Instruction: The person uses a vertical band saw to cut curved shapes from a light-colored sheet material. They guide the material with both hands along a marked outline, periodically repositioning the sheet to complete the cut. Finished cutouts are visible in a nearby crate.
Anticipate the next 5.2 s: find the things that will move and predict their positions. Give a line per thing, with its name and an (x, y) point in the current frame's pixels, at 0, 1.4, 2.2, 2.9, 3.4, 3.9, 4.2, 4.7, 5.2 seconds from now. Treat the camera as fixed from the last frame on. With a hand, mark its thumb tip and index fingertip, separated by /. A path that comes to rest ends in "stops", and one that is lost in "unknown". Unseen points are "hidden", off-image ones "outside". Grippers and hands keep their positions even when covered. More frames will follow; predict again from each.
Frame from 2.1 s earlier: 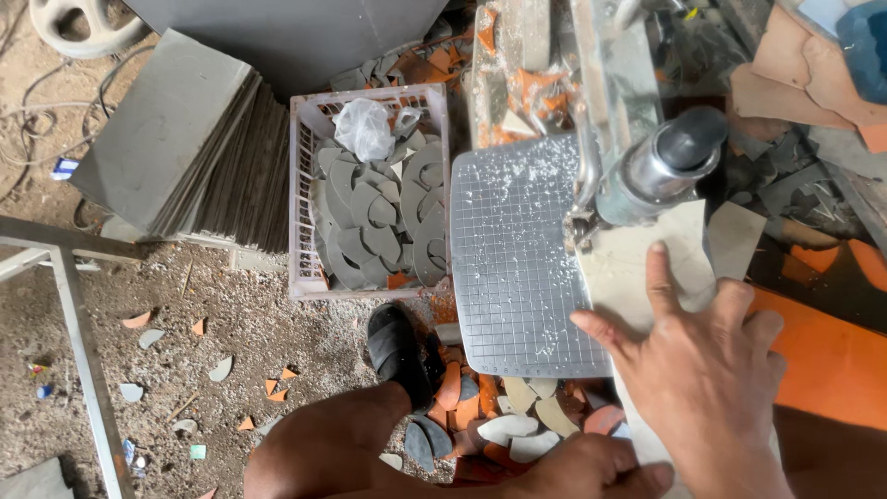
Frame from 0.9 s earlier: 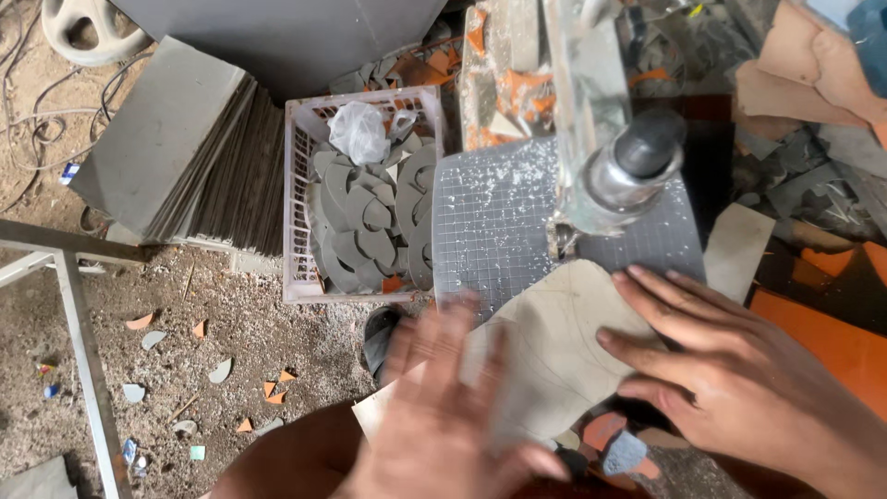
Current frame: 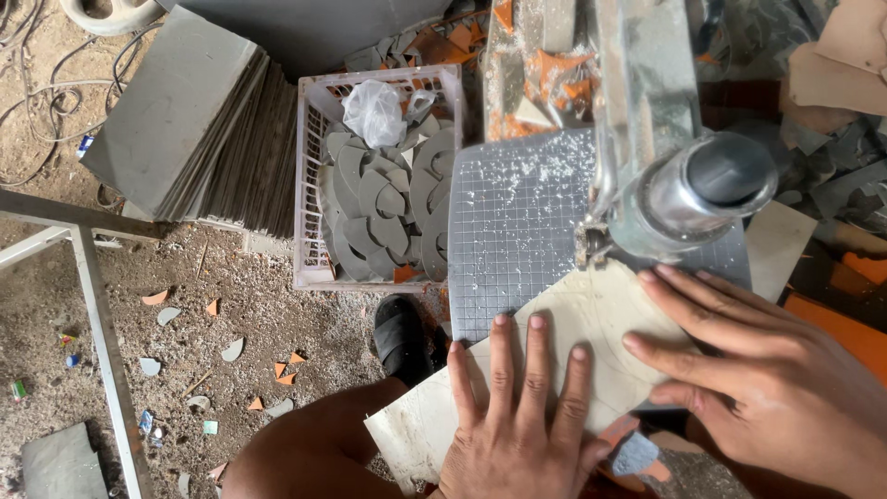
cream sheet with marked outlines: (541, 360) (539, 319) (536, 279) (537, 247) (542, 215) (544, 190) (550, 163) (556, 131) (574, 110)
left hand: (615, 445)/(581, 350) (594, 380)/(561, 295) (582, 342)/(561, 253) (569, 313)/(568, 225) (557, 290)/(565, 203) (552, 267)/(559, 208) (553, 249)/(564, 197) (561, 225)/(574, 174) (572, 217)/(584, 160)
right hand: (654, 395)/(629, 344) (641, 361)/(621, 312) (623, 336)/(618, 277) (613, 306)/(622, 258) (606, 289)/(625, 254) (681, 301)/(655, 277) (667, 302)/(648, 292) (641, 304)/(653, 277) (643, 307)/(652, 275)

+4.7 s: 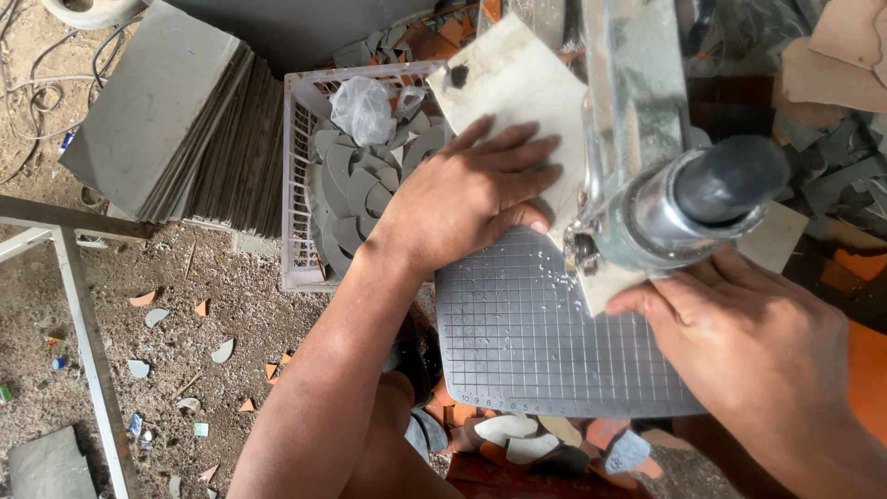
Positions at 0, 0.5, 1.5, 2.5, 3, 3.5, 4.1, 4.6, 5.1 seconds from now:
cream sheet with marked outlines: (541, 132) (558, 110) (685, 129) (707, 118) (700, 106) (688, 97) (546, 104) (464, 225) (466, 242)
left hand: (546, 229)/(559, 176) (558, 221)/(570, 161) (535, 308)/(555, 300) (537, 269)/(539, 252) (539, 254)/(539, 240) (539, 242)/(544, 215) (520, 246)/(551, 172) (484, 320)/(544, 304) (432, 294)/(405, 192)
right hand: (628, 309)/(640, 282) (630, 313)/(639, 280) (612, 333)/(618, 283) (603, 305)/(618, 265) (597, 291)/(618, 266) (607, 284)/(649, 273) (622, 292)/(624, 272) (599, 370)/(609, 320) (605, 316)/(622, 301)

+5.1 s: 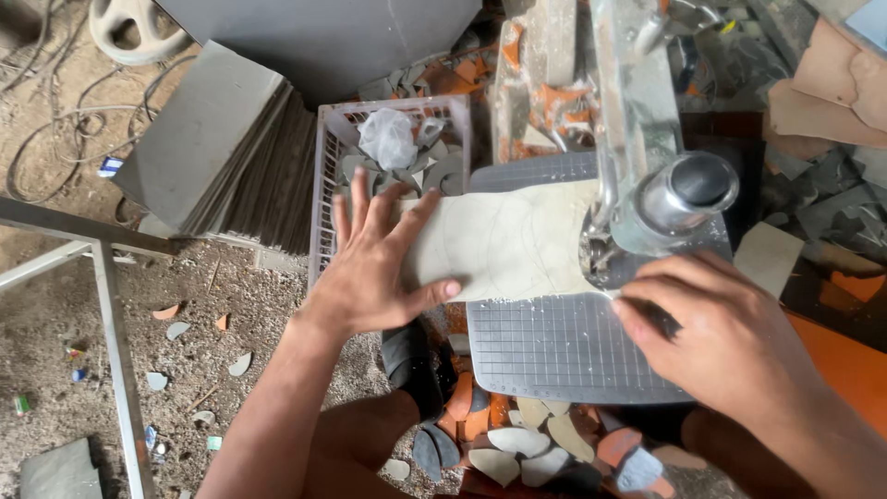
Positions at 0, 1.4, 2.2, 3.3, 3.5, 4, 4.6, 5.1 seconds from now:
cream sheet with marked outlines: (492, 244) (498, 273) (517, 313) (542, 328) (557, 344) (608, 377) (638, 352) (642, 333)
left hand: (460, 289)/(439, 199) (466, 346)/(475, 288) (577, 464)/(536, 344) (655, 429)/(612, 357) (673, 455)/(663, 417) (516, 348)/(542, 309) (546, 366)/(555, 329) (551, 356)/(556, 323)
right hand: (619, 311)/(633, 298) (638, 268)/(639, 261) (646, 240)/(658, 236) (657, 219)/(665, 225) (666, 228)/(666, 227) (649, 393)/(627, 356) (644, 439)/(660, 349) (652, 425)/(662, 344)

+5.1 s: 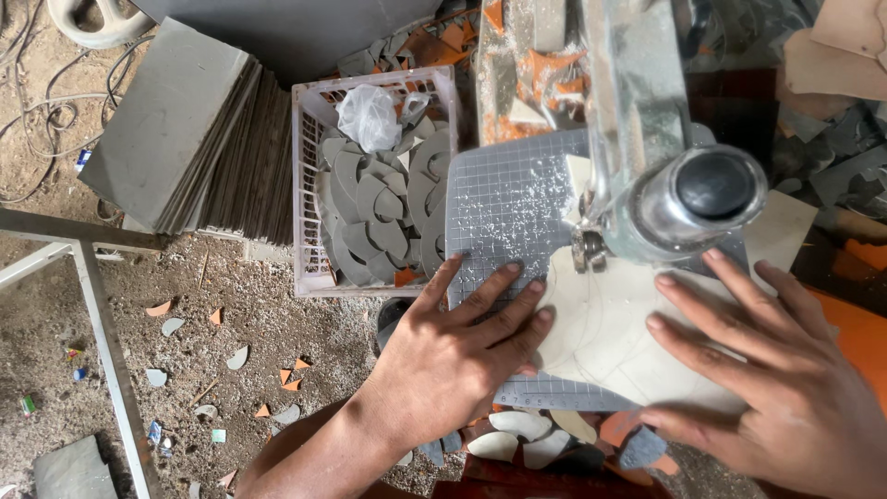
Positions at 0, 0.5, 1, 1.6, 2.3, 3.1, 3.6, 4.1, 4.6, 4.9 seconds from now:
cream sheet with marked outlines: (638, 330) (645, 314) (653, 297) (656, 280) (645, 230) (608, 184) (585, 164) (558, 158) (510, 138) (581, 135)
left hand: (538, 359)/(544, 322) (544, 351)/(547, 312) (547, 332)/(549, 293) (551, 312)/(549, 273) (549, 295)/(544, 252) (555, 294)/(544, 245) (577, 294)/(550, 247) (536, 273)/(525, 246) (538, 260)/(527, 242) (531, 294)/(521, 288)
right hand: (649, 429)/(660, 340) (659, 408)/(661, 322) (666, 386)/(663, 296) (680, 354)/(675, 271) (675, 288)/(679, 240) (704, 202)/(692, 175) (688, 174)/(693, 159) (670, 132)/(676, 136) (613, 154)/(588, 121) (654, 194)/(650, 162)

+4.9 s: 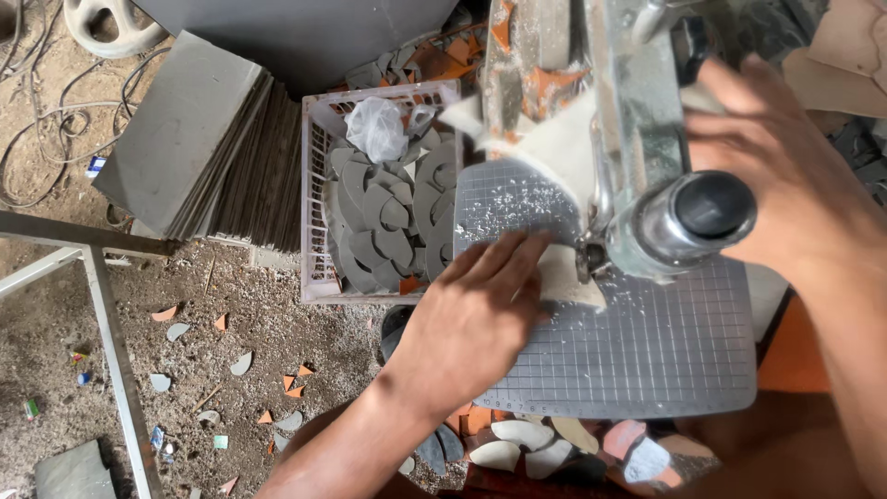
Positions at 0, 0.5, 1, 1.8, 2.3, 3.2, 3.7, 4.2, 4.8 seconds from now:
cream sheet with marked outlines: (582, 146) (711, 301) (709, 349) (701, 338) (703, 329) (704, 310) (697, 295) (713, 279) (688, 281)
small curved cream cutout: (557, 277) (562, 321) (565, 297) (570, 294) (573, 292) (567, 264) (561, 247) (549, 223) hidden
left hand: (536, 298)/(526, 292) (543, 358)/(536, 331) (558, 336)/(539, 313) (547, 332)/(544, 311) (547, 327)/(550, 309) (554, 307)/(555, 284) (546, 289)/(557, 266) (531, 267)/(547, 242) (562, 356)/(562, 300)
right hand: (653, 202)/(648, 171) (674, 330)/(700, 274) (661, 412)/(683, 343) (649, 395)/(667, 329) (647, 384)/(669, 321) (645, 350)/(669, 305) (641, 332)/(673, 290) (651, 331)/(667, 276) (644, 342)/(639, 280)

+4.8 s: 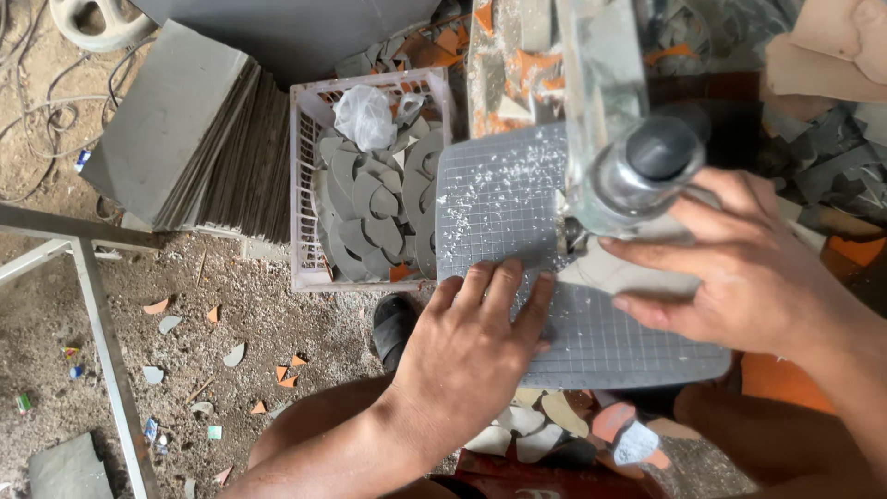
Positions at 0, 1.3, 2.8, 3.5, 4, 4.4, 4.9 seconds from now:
cream sheet with marked outlines: (665, 261) (660, 259) (635, 313) (582, 334) (565, 332) (565, 328) (560, 324)
left hand: (539, 334)/(540, 279) (518, 300)/(535, 253) (536, 264)/(546, 222) (594, 489)/(553, 340) (567, 438)/(556, 349) (594, 424)/(556, 346) (575, 411)/(544, 331)
right hand: (622, 321)/(617, 261) (610, 288)/(630, 251) (576, 324)/(613, 247) (635, 396)/(622, 311) (650, 392)/(625, 341) (643, 383)/(620, 341) (630, 371)/(611, 326)

